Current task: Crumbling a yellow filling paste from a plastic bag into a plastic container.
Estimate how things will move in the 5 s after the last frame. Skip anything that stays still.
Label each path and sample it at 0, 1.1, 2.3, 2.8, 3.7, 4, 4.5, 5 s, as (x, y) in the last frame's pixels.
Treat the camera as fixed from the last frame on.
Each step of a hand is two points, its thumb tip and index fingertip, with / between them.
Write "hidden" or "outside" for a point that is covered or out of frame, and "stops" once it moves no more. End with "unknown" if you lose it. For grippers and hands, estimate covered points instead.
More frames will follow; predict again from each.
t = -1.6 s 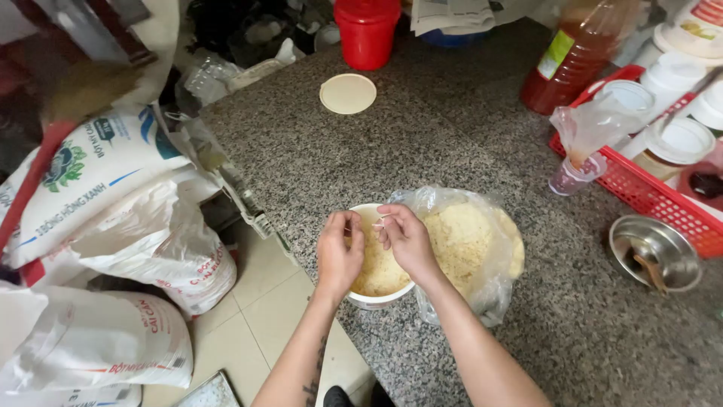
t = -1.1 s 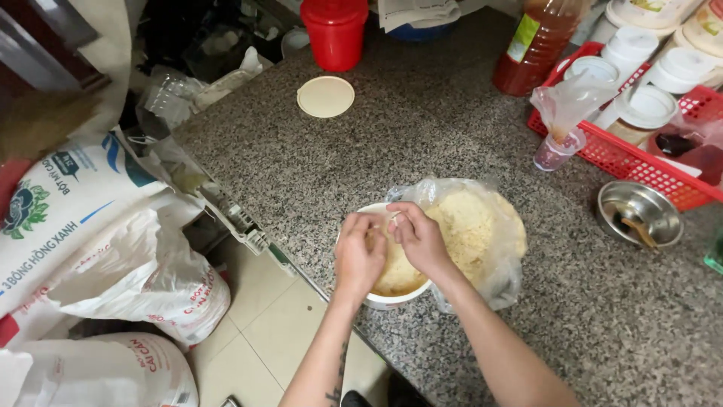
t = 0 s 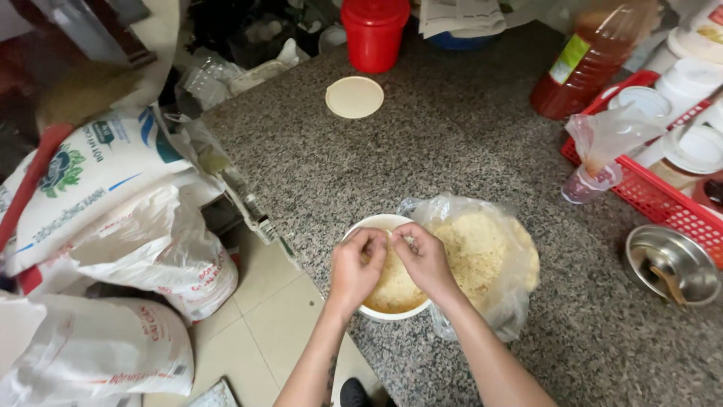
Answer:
lump of yellow filling paste: (392, 235) (415, 233) (404, 238) (416, 233) (387, 241) (397, 234) stops
left hand: (384, 243)/(387, 244) (379, 239)/(380, 236) (384, 242)/(382, 243) (372, 237)/(371, 233) (384, 242)/(386, 239) (374, 231)/(378, 228) (374, 234)/(380, 228) (378, 237)/(380, 239)
right hand: (394, 239)/(390, 238) (407, 225)/(399, 225) (388, 234)/(386, 231) (402, 230)/(397, 225) (392, 236)/(386, 213) (402, 229)/(390, 218) (387, 235)/(382, 232) (387, 239)/(381, 237)

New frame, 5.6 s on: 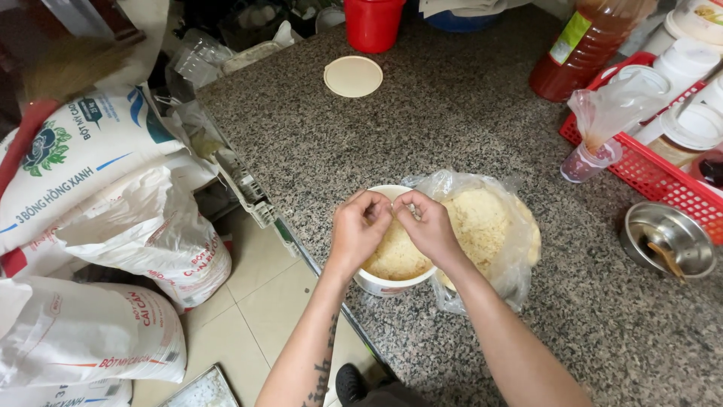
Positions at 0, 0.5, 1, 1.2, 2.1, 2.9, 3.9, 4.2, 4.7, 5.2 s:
lump of yellow filling paste: (408, 209) (407, 208) (423, 202) (423, 201) (405, 208) (403, 210) (405, 204) (397, 208) (405, 208) (403, 208)
left hand: (389, 211)/(389, 212) (390, 212)/(386, 215) (372, 203)/(374, 202) (372, 202)/(377, 207) (388, 209)/(389, 213) (386, 210)/(384, 212) (383, 209)/(387, 206) (387, 210)/(391, 209) (382, 204)/(387, 204) (381, 201)/(387, 203)
right hand: (398, 210)/(392, 208) (395, 208)/(391, 205) (413, 200)/(405, 197) (411, 198)/(404, 197) (391, 204)/(389, 204) (390, 207)/(388, 208) (411, 212)/(401, 184) (402, 208)/(395, 187) (390, 206)/(387, 205) (388, 204)/(384, 202)

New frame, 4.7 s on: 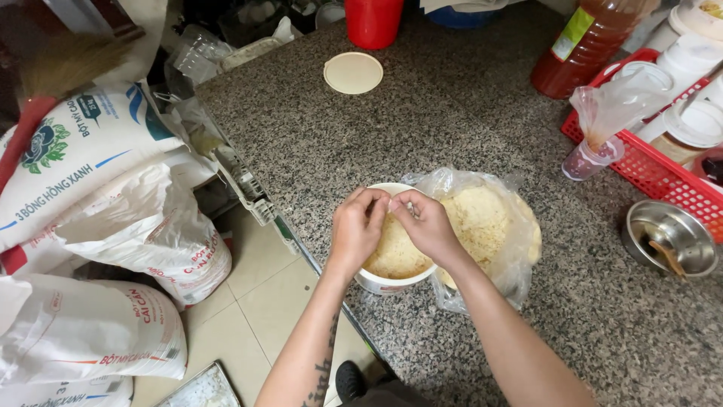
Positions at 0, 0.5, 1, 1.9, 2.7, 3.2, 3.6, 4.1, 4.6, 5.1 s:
left hand: (384, 202)/(389, 203) (383, 200)/(389, 202) (377, 199)/(382, 200) (388, 203)/(388, 204) (381, 199)/(382, 204) (388, 204)/(392, 204) (392, 209)/(393, 201) (384, 204)/(391, 182) stops
right hand: (392, 205)/(389, 203) (390, 203)/(386, 201) (395, 200)/(391, 201) (394, 200)/(390, 201) (397, 204)/(404, 192) (405, 203)/(402, 186) (404, 200)/(401, 184) (401, 200)/(393, 197) stops

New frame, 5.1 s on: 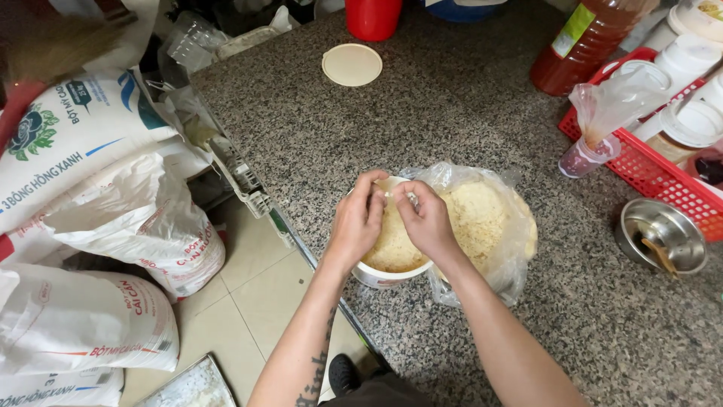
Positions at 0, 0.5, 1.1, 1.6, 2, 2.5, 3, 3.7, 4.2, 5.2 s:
lump of yellow filling paste: (409, 198) (410, 199) (408, 201) (408, 200) (409, 202) (414, 201) (398, 201) (398, 200) (397, 202) (392, 195)
left hand: (380, 195)/(390, 176) (379, 196)/(392, 179) (382, 196)/(396, 180) (391, 198)/(392, 200) (388, 198)/(389, 201) (384, 196)/(384, 195) (388, 197)/(388, 200) (390, 197)/(390, 198) (376, 191)/(381, 196) (381, 191)/(386, 193)
right hand: (397, 197)/(391, 195) (399, 198)/(395, 197) (391, 200)/(391, 197) (400, 193)/(394, 196) (396, 195)/(392, 199) (397, 201)/(397, 190) (405, 201)/(398, 171) (408, 199)/(399, 174) (406, 198)/(397, 174) (405, 197)/(394, 180)

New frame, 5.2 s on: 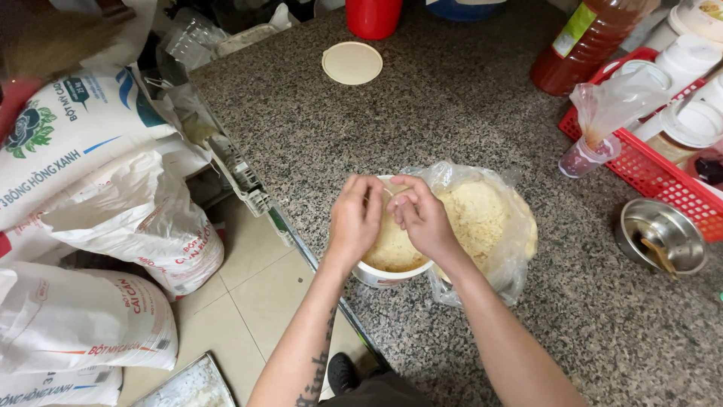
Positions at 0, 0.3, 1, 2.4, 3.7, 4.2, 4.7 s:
left hand: (380, 190)/(385, 192) (380, 190)/(385, 191) (389, 198)/(389, 197) (384, 193)/(388, 194) (390, 221)/(385, 200) (391, 220)/(384, 204) (391, 218)/(386, 206)
right hand: (404, 196)/(393, 179) (402, 194)/(392, 190) (398, 196)/(390, 202) (399, 199)/(389, 185) (468, 234)/(466, 218) (461, 258)/(465, 239) (491, 219)/(492, 212)

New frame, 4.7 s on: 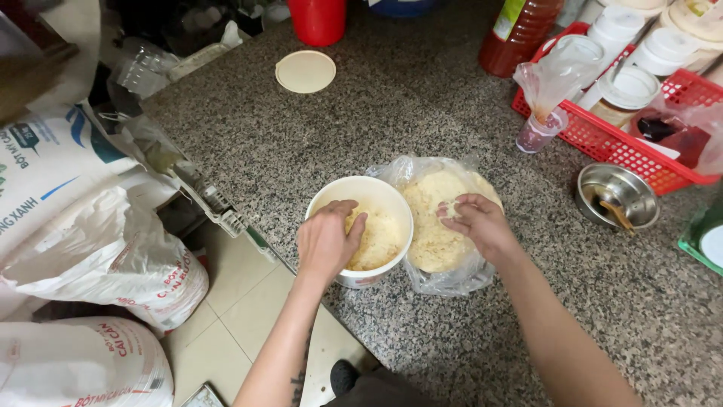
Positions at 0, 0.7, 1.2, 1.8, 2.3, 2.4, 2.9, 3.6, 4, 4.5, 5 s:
lump of yellow filling paste: (451, 209) (370, 196) (358, 199) (363, 196) (383, 192) (371, 194) (369, 198) (368, 196) (367, 198) (385, 187) (374, 196)
left hand: (359, 220)/(354, 209) (360, 204)/(356, 187) (345, 193)/(352, 194) (350, 196)/(356, 197) (356, 201)/(356, 191) (355, 200)/(356, 194) (344, 193)/(346, 192) (353, 200)/(353, 200) (349, 198)/(353, 201) (335, 189)/(341, 190) (349, 195)/(355, 198)
right hand: (458, 206)/(458, 199) (383, 188)/(371, 176) (372, 191)/(364, 183) (363, 192)/(361, 191) (374, 185)/(368, 187) (367, 188)/(362, 190) (362, 192)/(358, 192) (361, 193)/(356, 193) (356, 194)/(356, 192) (374, 181)/(366, 182) (380, 173)/(362, 178)

